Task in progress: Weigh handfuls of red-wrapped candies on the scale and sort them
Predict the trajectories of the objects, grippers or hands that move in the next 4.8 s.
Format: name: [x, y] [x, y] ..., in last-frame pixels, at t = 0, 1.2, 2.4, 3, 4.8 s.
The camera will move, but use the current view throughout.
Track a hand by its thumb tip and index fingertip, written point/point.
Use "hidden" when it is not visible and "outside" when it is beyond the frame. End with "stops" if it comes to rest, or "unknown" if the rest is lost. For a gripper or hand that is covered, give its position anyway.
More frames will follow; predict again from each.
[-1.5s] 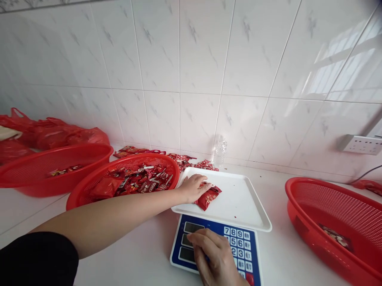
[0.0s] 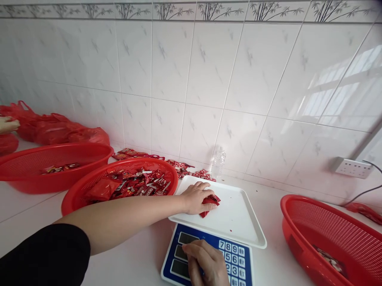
handful of red-wrapped candies: [209, 203] [198, 200] [198, 200] [189, 198] hidden
small orange-red candy packet: hidden [195, 188] [195, 188] [191, 184] [184, 177]
left hand: [217, 209]/[216, 198] [145, 202]/[146, 200] [183, 231]/[184, 235] [173, 256]/[177, 254] [183, 248]/[185, 255]
right hand: [193, 256]/[182, 252] [192, 258]/[184, 254] [196, 249]/[188, 245] [186, 213]/[191, 188] [308, 214]/[315, 213]

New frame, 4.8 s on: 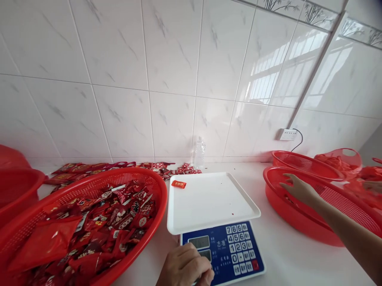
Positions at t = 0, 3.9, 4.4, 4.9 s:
handful of red-wrapped candies: hidden hidden [127, 205] [193, 198]
left hand: [206, 266]/[211, 273] [122, 266]/[123, 254] [132, 220]/[130, 211] [199, 189]/[196, 181]

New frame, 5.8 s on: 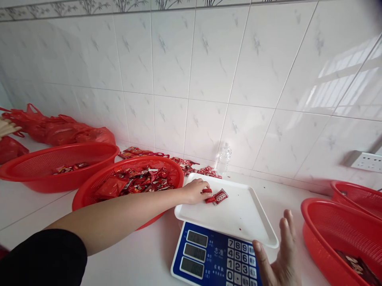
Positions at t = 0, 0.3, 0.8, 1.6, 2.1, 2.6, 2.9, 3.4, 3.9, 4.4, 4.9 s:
small red candy packet: hidden hidden hidden hidden hidden [182, 167] [202, 188] [199, 190] stops
left hand: [213, 195]/[210, 193] [219, 208]/[216, 189] [207, 187]/[209, 172] [145, 215]/[156, 195] [141, 200]/[146, 203] [177, 167]/[184, 170] [206, 192]/[212, 182] unknown
right hand: [257, 240]/[283, 220] [242, 251]/[257, 226] [243, 251]/[259, 224] [242, 248]/[258, 222] [243, 247]/[256, 219] [247, 245]/[258, 217] [248, 246]/[258, 218] [249, 250]/[258, 221] [248, 248]/[256, 221] [251, 248]/[259, 220] [266, 250]/[279, 232]

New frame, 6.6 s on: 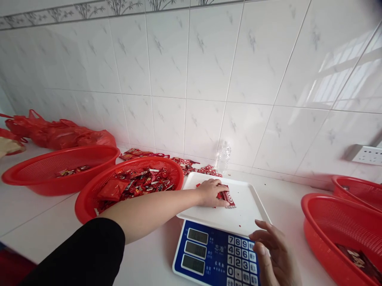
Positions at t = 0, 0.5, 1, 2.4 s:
handful of red-wrapped candies: [223, 196] [231, 198] [208, 196] [218, 194]
left hand: [230, 206]/[230, 192] [241, 208]/[236, 192] [221, 180]/[224, 172] [225, 208]/[222, 194]
right hand: [260, 243]/[261, 226] [258, 241]/[259, 224] [258, 240]/[260, 224] [252, 239]/[252, 225]

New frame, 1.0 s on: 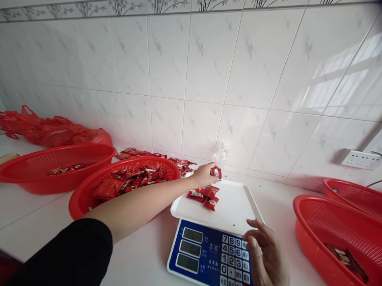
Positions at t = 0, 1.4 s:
handful of red-wrapped candies: [204, 196] [214, 195]
left hand: [217, 181]/[220, 173] [220, 208]/[217, 195]

